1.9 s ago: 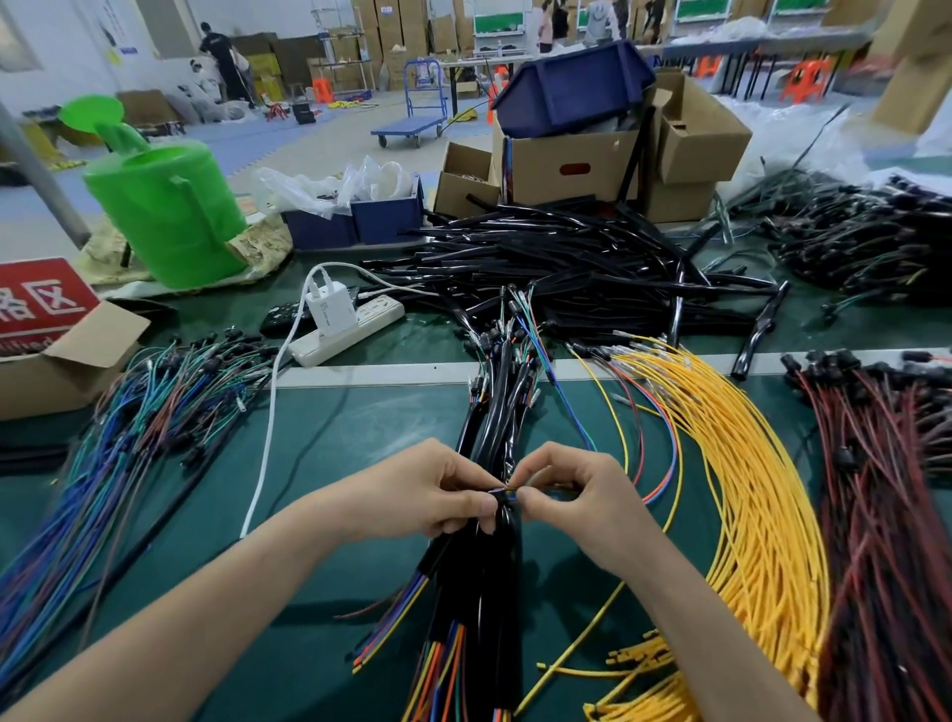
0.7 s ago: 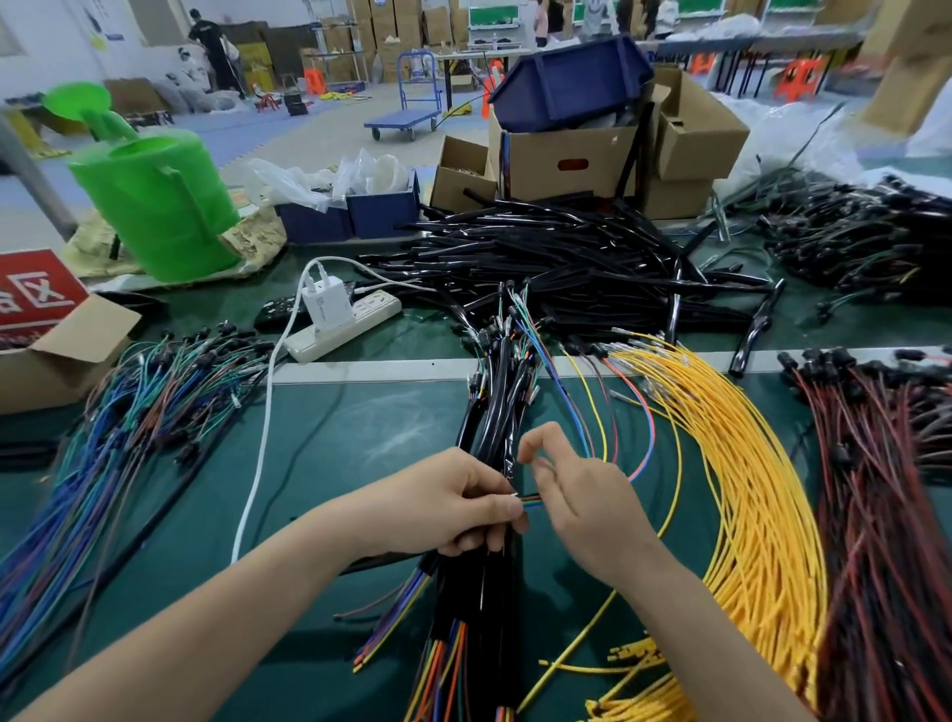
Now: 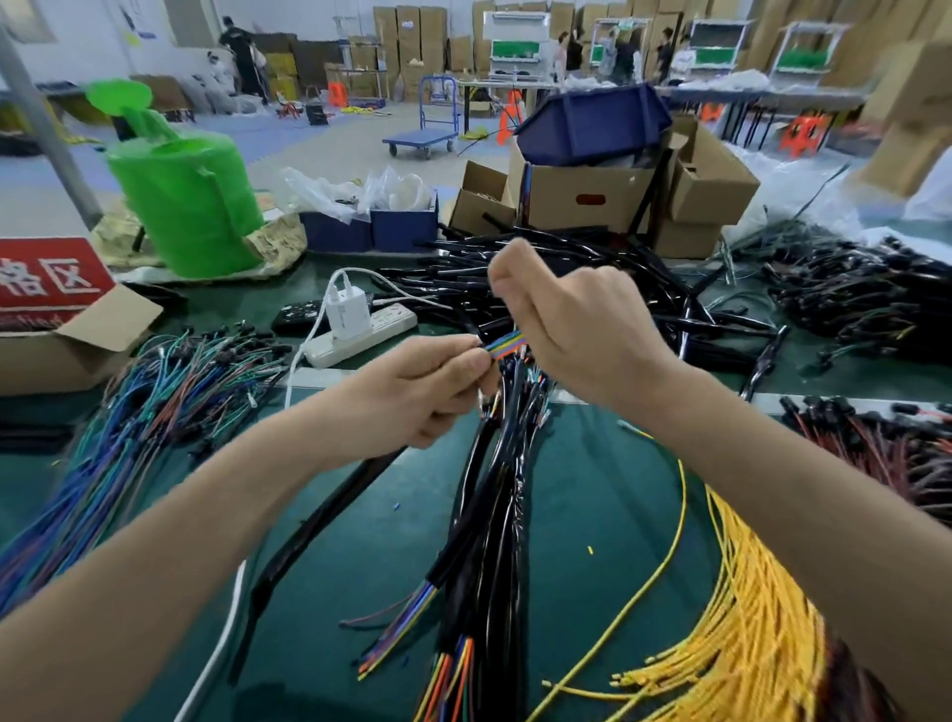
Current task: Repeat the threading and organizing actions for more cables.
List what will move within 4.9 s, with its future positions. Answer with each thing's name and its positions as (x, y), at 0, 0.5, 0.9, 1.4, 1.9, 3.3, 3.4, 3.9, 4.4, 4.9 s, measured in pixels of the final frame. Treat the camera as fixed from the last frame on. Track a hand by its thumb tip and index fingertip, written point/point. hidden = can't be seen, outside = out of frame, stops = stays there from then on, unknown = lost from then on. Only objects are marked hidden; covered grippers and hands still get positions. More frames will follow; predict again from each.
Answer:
black cable sleeve: (330, 506) (323, 551) (318, 564) (317, 550) (302, 531) (520, 478) (515, 471) (511, 475) (517, 498) (534, 487)
multicolored wire bundle: (509, 344) (547, 408) (527, 425) (544, 460) (539, 451) (555, 473) (549, 467) (539, 468) (565, 506) (609, 494)
left hand: (486, 348)/(485, 396) (494, 410)/(499, 462) (526, 430)/(487, 483) (515, 460)/(483, 507) (510, 462)/(491, 498) (534, 491)/(492, 493) (526, 485)/(485, 489) (520, 498)/(479, 494) (528, 526)/(501, 500) (493, 491)/(477, 507)
right hand: (503, 275)/(500, 271) (563, 354)/(563, 397) (500, 387)/(505, 416) (542, 406)/(563, 427) (544, 451)/(520, 440) (558, 463)/(561, 496) (566, 463)/(583, 503) (540, 492)/(560, 513) (519, 540)/(529, 520) (576, 505)/(613, 506)

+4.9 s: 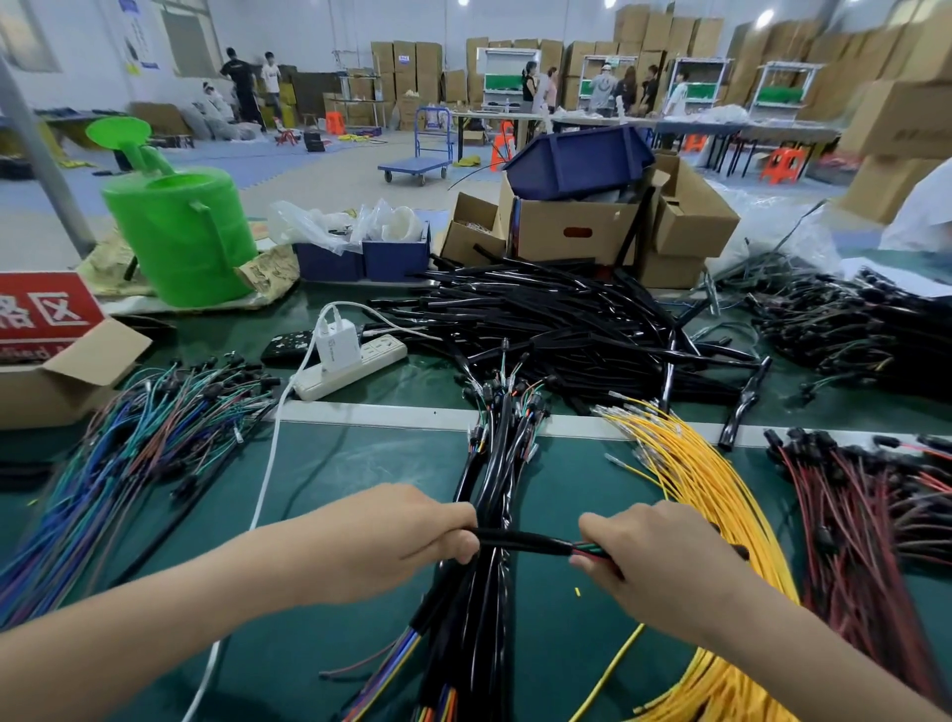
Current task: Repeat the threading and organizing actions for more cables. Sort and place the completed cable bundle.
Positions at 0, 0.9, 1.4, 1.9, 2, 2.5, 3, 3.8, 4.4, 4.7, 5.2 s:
black cable sleeve: (513, 542) (491, 530) (428, 514) (430, 497) (444, 506) stops
multicolored wire bundle: (588, 549) (546, 539) (450, 500) (415, 500) (402, 499) (402, 499) (402, 499) (402, 499) hidden hidden hidden
blue, green and brown wire set: hidden hidden hidden hidden hidden hidden (69, 517) (131, 357) (404, 430) (422, 445) (431, 457)
left hand: (477, 536)/(462, 551) (470, 506)/(454, 542) (362, 546)/(369, 593) (383, 605)/(385, 630) (408, 627)/(435, 601) (187, 484)/(176, 469) (96, 411)/(102, 415) (77, 127)/(116, 174) (297, 277)/(315, 222) (364, 492)/(385, 465) (396, 513)/(406, 534)
right hand: (561, 548)/(598, 550) (516, 554)/(546, 539) (501, 479)/(557, 476) (473, 395)/(477, 363) (479, 483)/(440, 416) (410, 559)/(407, 530) (413, 557)/(408, 532) (410, 557)/(405, 531) (401, 383)/(359, 409) (478, 367)/(426, 392) (522, 387)/(498, 416)

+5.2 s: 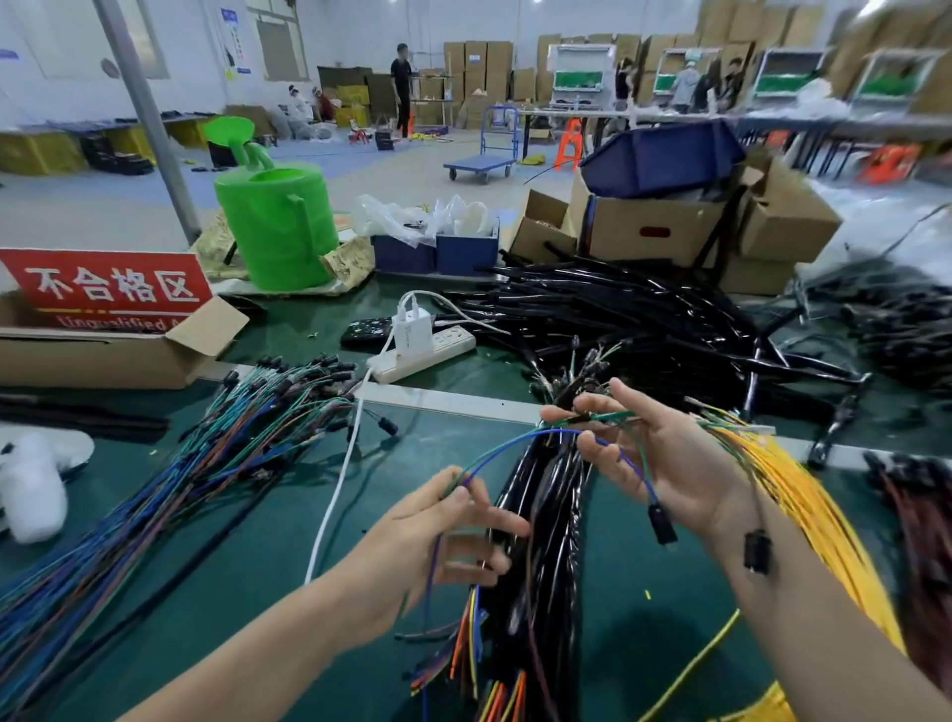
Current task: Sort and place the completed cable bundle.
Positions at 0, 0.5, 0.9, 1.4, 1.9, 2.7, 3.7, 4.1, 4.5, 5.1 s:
blue, green and brown wire set: (513, 442) (557, 463) (551, 483) (600, 452) (582, 479) (582, 499) (569, 484) (565, 480) (569, 480) (561, 482)
yellow wire: (729, 625) (729, 625) (729, 625) (729, 625) (731, 641) (687, 594) (626, 417) (623, 468) (630, 476) (616, 487)
red and black wire pair: hidden hidden hidden hidden hidden hidden hidden hidden (943, 622) (820, 383)
left hand: (478, 492)/(486, 513) (551, 536)/(558, 525) (431, 523)/(430, 564) (577, 651)/(593, 688) (601, 603)/(612, 618) (605, 615)/(630, 642) (606, 612)/(637, 630) (592, 607)/(609, 616) (590, 604)/(610, 613) (592, 599)/(600, 613)
right hand: (607, 381)/(583, 407) (616, 415)/(604, 435) (694, 419)/(681, 428) (655, 302)/(646, 301) (710, 622)/(737, 650) (678, 528)/(676, 538) (603, 427)/(589, 433) (830, 465)/(827, 475) (899, 543)/(923, 541) (855, 274)/(849, 287)

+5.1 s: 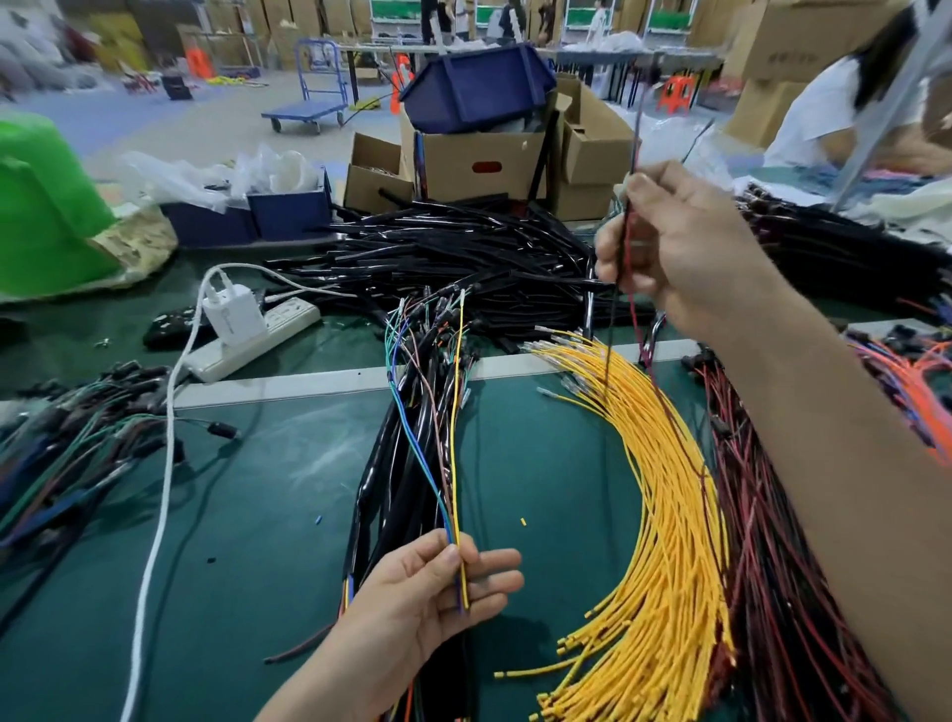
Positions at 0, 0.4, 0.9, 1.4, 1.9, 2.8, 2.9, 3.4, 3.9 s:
blue, green and brown wire set: (416, 444) (417, 442) (409, 451) (415, 445) (410, 438) (410, 443) (410, 444) (412, 459) (397, 460)
yellow wire: (454, 439) (448, 442) (430, 442) (447, 438) (469, 432) (475, 435) (473, 435) (452, 449) (424, 447)
red and black wire pair: (625, 290) (617, 313) (481, 417) (462, 394) (460, 436) (459, 437) (458, 438) (454, 454) (444, 444)
orange and blue wire pair: hidden hidden hidden hidden outside outside outside (540, 358) (518, 458)
left hand: (465, 548)/(476, 559) (467, 547)/(480, 565) (458, 547)/(474, 560) (457, 554)/(471, 566) (437, 541)/(457, 559) (430, 549)/(503, 524) (437, 542)/(495, 524) (457, 547)/(470, 552) (447, 541)/(460, 545)
right hand: (637, 180)/(632, 193) (634, 158)/(623, 169) (487, 321)/(476, 328) (481, 311)/(462, 306) (908, 388)/(922, 384) outside outside (535, 328)/(546, 335) (513, 469)/(519, 488)

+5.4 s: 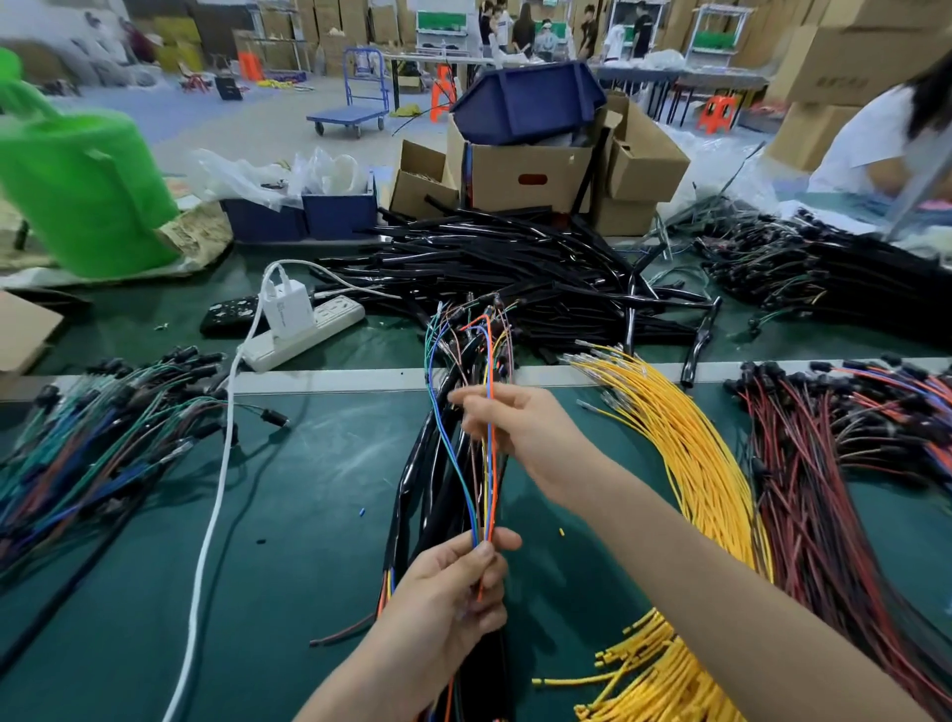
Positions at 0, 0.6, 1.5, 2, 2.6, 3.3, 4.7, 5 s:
blue, green and brown wire set: (451, 454) (451, 451) (486, 413) (502, 410) (513, 439) (505, 421) (492, 406) (496, 408)
yellow wire: (485, 462) (484, 436) (519, 408) (541, 401) (537, 414) (541, 406) (522, 398) (526, 401)
red and black wire pair: (498, 462) (501, 436) (565, 416) (592, 402) (590, 417) (599, 410) (580, 392) (582, 395)
orange and blue wire pair: (491, 424) (511, 421) (533, 398) (561, 392) (546, 414) (553, 397) (536, 383) (542, 386)
black cable sleeve: hidden hidden hidden hidden (585, 290) (560, 108) (285, 588) (291, 592)
left hand: (499, 554)/(524, 550) (494, 549)/(521, 547) (422, 486)/(433, 469) (458, 472)/(481, 465) (562, 303)/(567, 269) (544, 7)/(570, 9) (469, 494)/(492, 452) (465, 490)/(495, 453)
right hand: (464, 401)/(448, 402) (488, 455)/(494, 449) (445, 492)/(431, 461) (482, 478)/(473, 459) (463, 500)/(461, 523) (467, 508)/(457, 495) (488, 478)/(478, 469) (490, 476)/(485, 469)

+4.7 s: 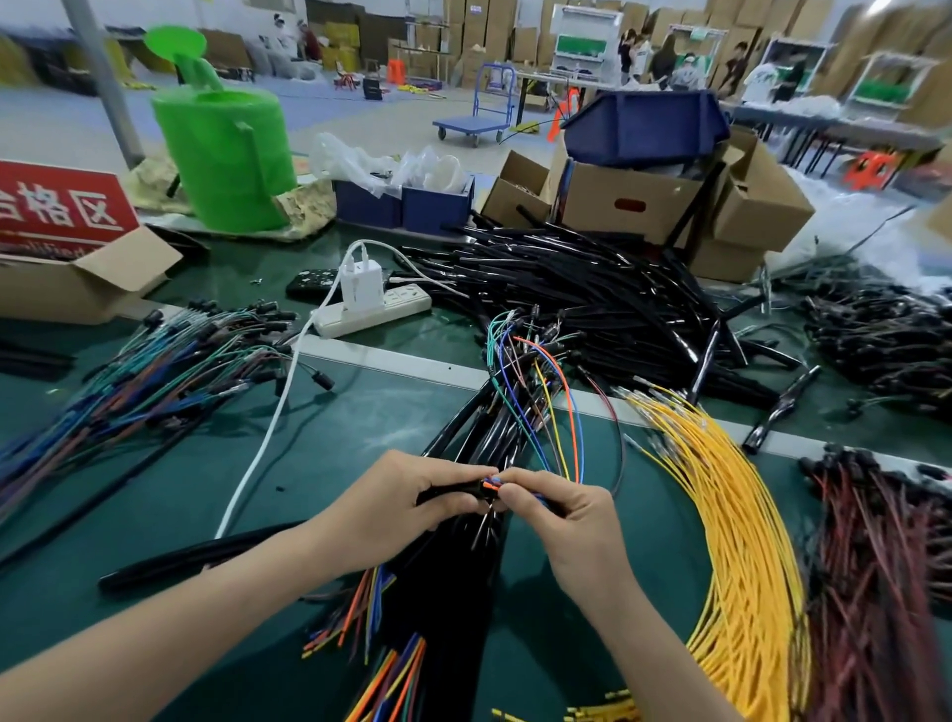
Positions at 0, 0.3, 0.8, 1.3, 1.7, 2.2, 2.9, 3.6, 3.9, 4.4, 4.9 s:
blue, green and brown wire set: (521, 417) (523, 420) (529, 422) (534, 425) (531, 417) (514, 375) (492, 320) (457, 256) (460, 351) (368, 314) (529, 454)
red and black wire pair: (616, 424) (618, 428) (621, 431) (625, 433) (621, 432) (614, 423) (567, 412) hidden hidden hidden hidden
orange and blue wire pair: (571, 405) (576, 409) (586, 411) (589, 412) (585, 415) (579, 395) (489, 294) (461, 255) (461, 351) (384, 299) (532, 456)
black cable sleeve: (283, 536) (287, 541) (282, 548) (266, 521) (282, 517) (342, 598) (399, 318) (225, 447) (223, 541) (226, 413) (432, 459)
left hand: (477, 500)/(509, 463) (475, 494)/(511, 464) (478, 490)/(503, 458) (480, 519)/(506, 479) (502, 523)/(527, 481) (510, 492)/(514, 504) (464, 300)/(472, 332) (421, 269)/(426, 301) (420, 384)/(420, 411) (306, 388)/(330, 403) (476, 465)/(480, 489)
right hand: (500, 489)/(491, 476) (503, 487)/(496, 478) (496, 494)/(487, 482) (491, 509)/(480, 499) (511, 510)/(505, 502) (509, 438)/(501, 417) (482, 214)/(466, 230) (484, 185)/(468, 270) (500, 278)/(461, 340) (409, 156)/(478, 262) (567, 444)/(590, 489)

